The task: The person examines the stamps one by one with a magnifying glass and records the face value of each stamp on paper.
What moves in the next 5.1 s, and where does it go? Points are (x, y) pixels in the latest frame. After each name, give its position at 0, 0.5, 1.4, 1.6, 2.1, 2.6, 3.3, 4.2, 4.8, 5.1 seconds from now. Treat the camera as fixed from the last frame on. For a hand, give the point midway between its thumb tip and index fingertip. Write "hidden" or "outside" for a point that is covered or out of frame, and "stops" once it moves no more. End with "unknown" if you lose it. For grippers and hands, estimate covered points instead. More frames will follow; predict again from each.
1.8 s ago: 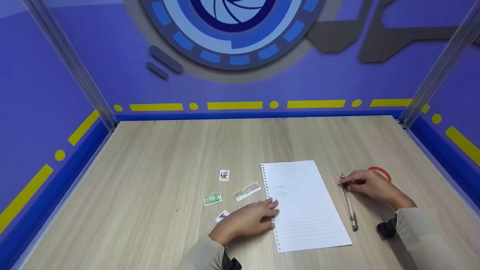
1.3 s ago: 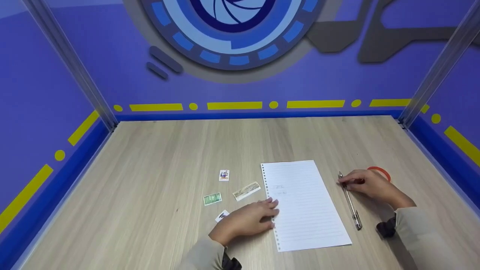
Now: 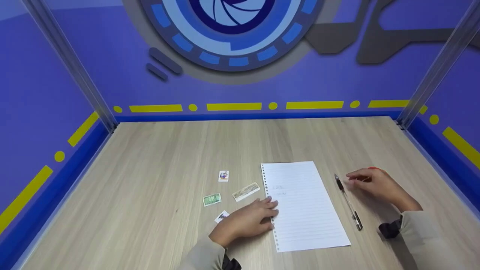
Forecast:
orange magnifying glass: (373, 168) (373, 168) (373, 168) (381, 181) (381, 183) (378, 178) (363, 168) (320, 161) (291, 167) (277, 171)
right hand: (350, 182) (364, 178) (386, 184) (386, 189) (387, 193) (386, 189) (370, 176) (327, 168) (296, 174) (282, 178)

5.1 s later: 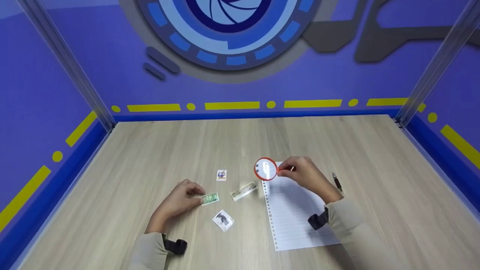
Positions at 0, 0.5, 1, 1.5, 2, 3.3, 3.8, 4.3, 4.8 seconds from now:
orange magnifying glass: (272, 170) (248, 181) (227, 192) (218, 198) (214, 201) (217, 196) (227, 188) (245, 177) (267, 168)
right hand: (280, 176) (255, 184) (236, 195) (227, 200) (223, 202) (227, 198) (236, 190) (253, 182) (274, 174)

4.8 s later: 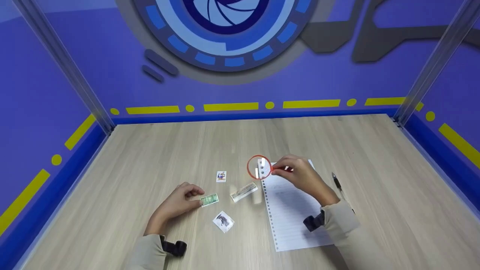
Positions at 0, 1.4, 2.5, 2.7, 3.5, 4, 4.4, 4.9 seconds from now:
orange magnifying glass: (266, 169) (332, 161) (368, 172) (374, 174) stops
left hand: (207, 201) (206, 200) (206, 201) (206, 201) (206, 201) (206, 200) (205, 199) (203, 191)
right hand: (274, 175) (339, 169) (373, 182) (378, 184) (382, 188) (382, 187) (382, 181) (372, 175)

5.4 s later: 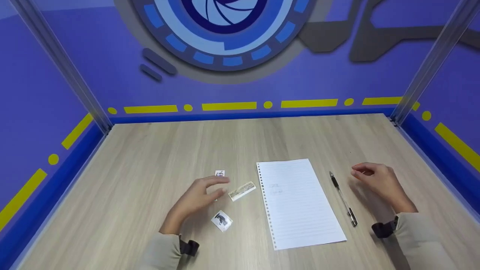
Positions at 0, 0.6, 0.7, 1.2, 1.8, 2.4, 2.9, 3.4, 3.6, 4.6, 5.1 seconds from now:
clear pen with black grip and cap: (343, 199) (343, 199) (343, 199) (343, 199) (343, 199) (342, 196) (332, 189) (318, 182) (315, 182) (313, 171) (301, 179)
left hand: (230, 189) (266, 210) (269, 212) (277, 220) unknown
right hand: (354, 173) (341, 179) (339, 180) (333, 181) (333, 182) (333, 177) (329, 173) (323, 173) (322, 172) (292, 185) (284, 195)

